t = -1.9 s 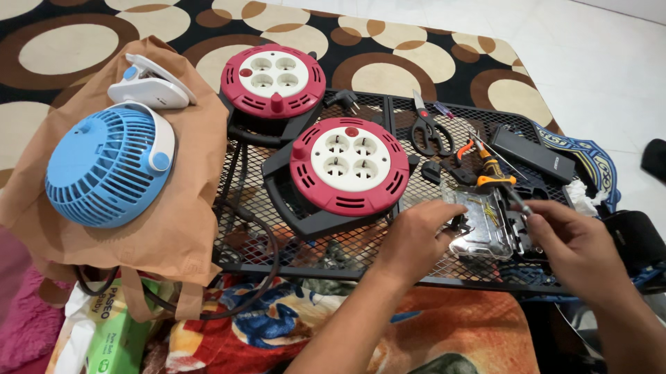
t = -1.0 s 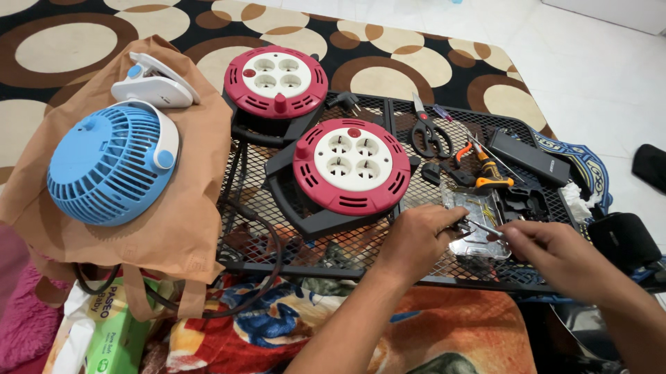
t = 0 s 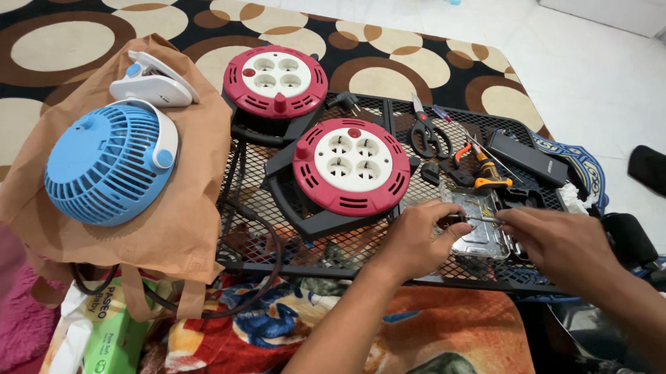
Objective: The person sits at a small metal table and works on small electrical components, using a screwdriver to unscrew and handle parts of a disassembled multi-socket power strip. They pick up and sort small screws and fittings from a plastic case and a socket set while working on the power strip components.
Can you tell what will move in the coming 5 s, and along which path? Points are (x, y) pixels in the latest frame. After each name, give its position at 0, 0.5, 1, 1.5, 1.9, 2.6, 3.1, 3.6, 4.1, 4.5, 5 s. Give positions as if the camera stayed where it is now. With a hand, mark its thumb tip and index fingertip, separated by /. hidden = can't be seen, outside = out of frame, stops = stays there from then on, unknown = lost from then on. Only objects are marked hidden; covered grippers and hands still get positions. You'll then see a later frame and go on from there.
grey precision screwdriver: (499, 220) (499, 217) (503, 218) (478, 213) stops
left hand: (468, 230)/(462, 215) (466, 226)/(464, 209) (468, 226)/(462, 216) (464, 219)/(466, 208) (465, 223)/(459, 197) (458, 225)/(445, 203) (459, 229)/(454, 208) (457, 232)/(456, 202) (459, 226)/(451, 204) (463, 226)/(454, 205) (460, 228)/(461, 216)
right hand: (500, 231)/(500, 215) (507, 224)/(505, 215) (507, 223)/(512, 214) (484, 218)/(480, 204) (488, 193)/(474, 189) (465, 213)/(465, 204) (471, 215)/(464, 198) (461, 221)/(459, 212) (468, 216)/(470, 213) stops

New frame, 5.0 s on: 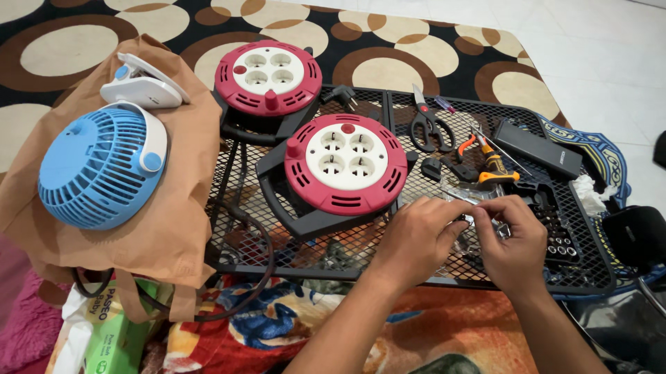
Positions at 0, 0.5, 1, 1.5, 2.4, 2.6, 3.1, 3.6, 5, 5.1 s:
small black plug with wires: (459, 218) (460, 220) (458, 221) (453, 216) (452, 216) (453, 216) (455, 216) (455, 218) (441, 211) (442, 210)
left hand: (465, 225)/(466, 212) (459, 226)/(463, 216) (450, 226)/(464, 215) (450, 225)/(462, 196) (457, 227)/(456, 205) (457, 226)/(456, 205) (460, 226)/(458, 203) (466, 226)/(456, 206) (448, 230)/(467, 210) (451, 228)/(468, 210)
right hand: (477, 208)/(480, 208) (473, 211)/(477, 210) (473, 214)/(472, 209) (462, 224)/(467, 201) (466, 219)/(468, 210) (467, 220)/(468, 213) (470, 219)/(472, 218) (474, 217)/(475, 218) stops

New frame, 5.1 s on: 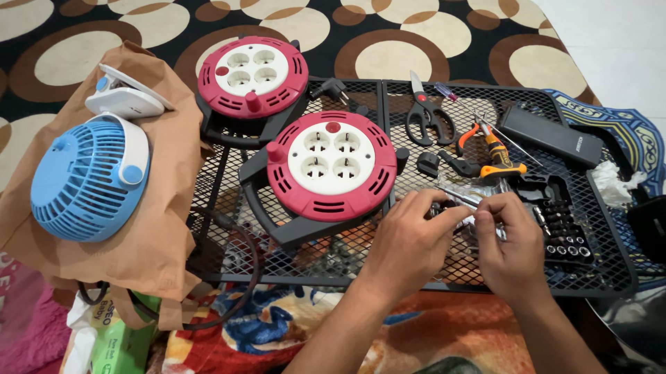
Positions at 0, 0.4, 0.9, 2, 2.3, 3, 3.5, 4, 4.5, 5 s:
grey precision screwdriver: (473, 205) (473, 205) (473, 205) (473, 205) (473, 205) (473, 205) (473, 205) (473, 205) (473, 205) (519, 185)
small black plug with wires: (441, 209) (454, 215) (467, 210) (465, 214) (455, 216) (449, 221) (454, 213) (453, 211) (444, 205) (449, 204)
left hand: (451, 228)/(469, 209) (459, 226)/(461, 198) (464, 217)/(467, 193) (458, 212)/(455, 208) (452, 209)/(445, 211) (444, 211)/(439, 209) (459, 221)/(457, 199) (463, 221)/(452, 200) (461, 212)/(444, 205) (459, 211)/(450, 198)
right hand: (482, 209)/(481, 214) (489, 206)/(488, 212) (479, 217)/(483, 203) (484, 213)/(487, 211) (477, 215)/(480, 214) (462, 224)/(465, 211) (470, 217)/(473, 217) (472, 212)/(473, 214) (499, 199)/(503, 192) (521, 203)/(528, 197)

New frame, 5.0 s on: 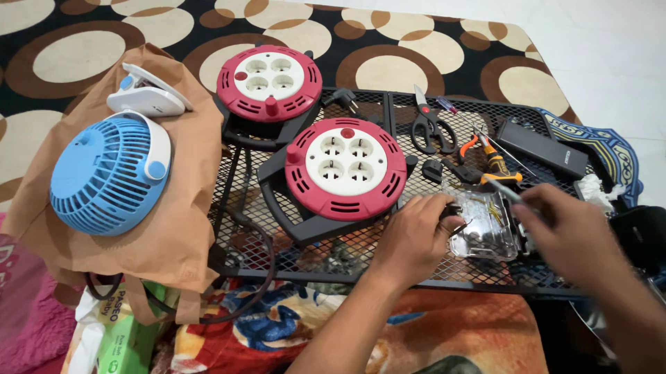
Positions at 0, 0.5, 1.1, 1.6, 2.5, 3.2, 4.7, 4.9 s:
grey precision screwdriver: (514, 195) (516, 226) (513, 226) (504, 199) (478, 207) (489, 209) (500, 205) (523, 207)
left hand: (460, 217)/(451, 205) (464, 225)/(456, 204) (463, 224)/(456, 205) (462, 220)/(456, 202) (465, 224)/(449, 206) (453, 231)/(460, 210) (448, 229)/(455, 201) (446, 228)/(451, 200)
right hand: (515, 212)/(520, 207) (532, 232)/(529, 234) (521, 237)/(522, 230) (491, 224)/(486, 209) (468, 217)/(465, 220) (473, 213)/(472, 218) (485, 214)/(481, 219) (497, 213)/(493, 214)

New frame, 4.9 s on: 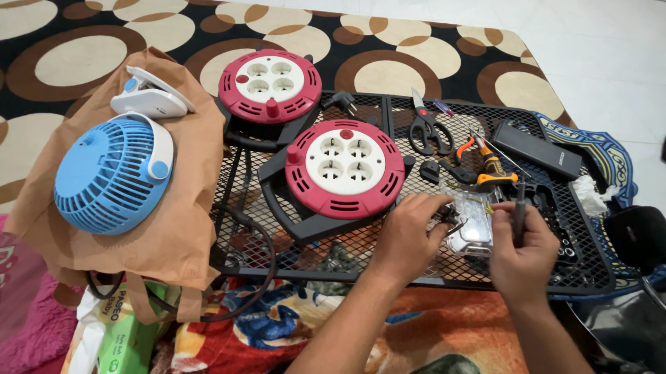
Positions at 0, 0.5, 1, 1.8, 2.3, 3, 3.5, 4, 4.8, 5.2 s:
grey precision screwdriver: (520, 206) (494, 206) (501, 241) (479, 205) (472, 211) (474, 210) (490, 210) (491, 213) (498, 211) (519, 204)
left hand: (445, 228)/(449, 199) (452, 223)/(449, 197) (450, 219)/(449, 197) (450, 228)/(453, 204) (451, 236)/(447, 211) (452, 229)/(445, 207) (450, 226)/(460, 208) (452, 218)/(456, 208) (465, 226)/(458, 202) (468, 217)/(460, 196)
right hand: (496, 212)/(492, 213) (492, 216)/(485, 206) (497, 250)/(496, 230) (463, 214)/(464, 206) (463, 215)/(467, 217) (465, 214)/(466, 217) (473, 214)/(477, 219) (475, 220)/(480, 226) (485, 217)/(487, 227) (506, 208)/(502, 216)

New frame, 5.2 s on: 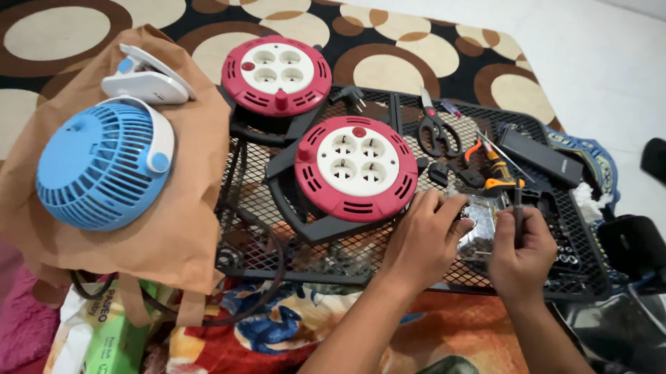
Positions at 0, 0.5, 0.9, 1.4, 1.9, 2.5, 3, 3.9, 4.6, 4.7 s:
grey precision screwdriver: (518, 210) (534, 191) (542, 182) (517, 192) (507, 207) (506, 247) (498, 247) (516, 240) (508, 238) (508, 239)
left hand: (473, 222)/(465, 200) (490, 215)/(479, 205) (501, 220)/(491, 200) (459, 219)/(465, 195) (461, 218)/(457, 195) (469, 241)/(465, 209) (474, 241)/(466, 205) (477, 240)/(466, 209) (481, 243)/(467, 219) (481, 242)/(469, 217)
right hand: (506, 213)/(500, 220) (535, 202)/(518, 205) (540, 198)/(534, 196) (513, 202)/(516, 197) (512, 219)/(503, 214) (518, 255)/(511, 251) (509, 254)/(499, 248) (510, 248)/(505, 236) (512, 244)/(516, 239) (516, 245)/(520, 244)

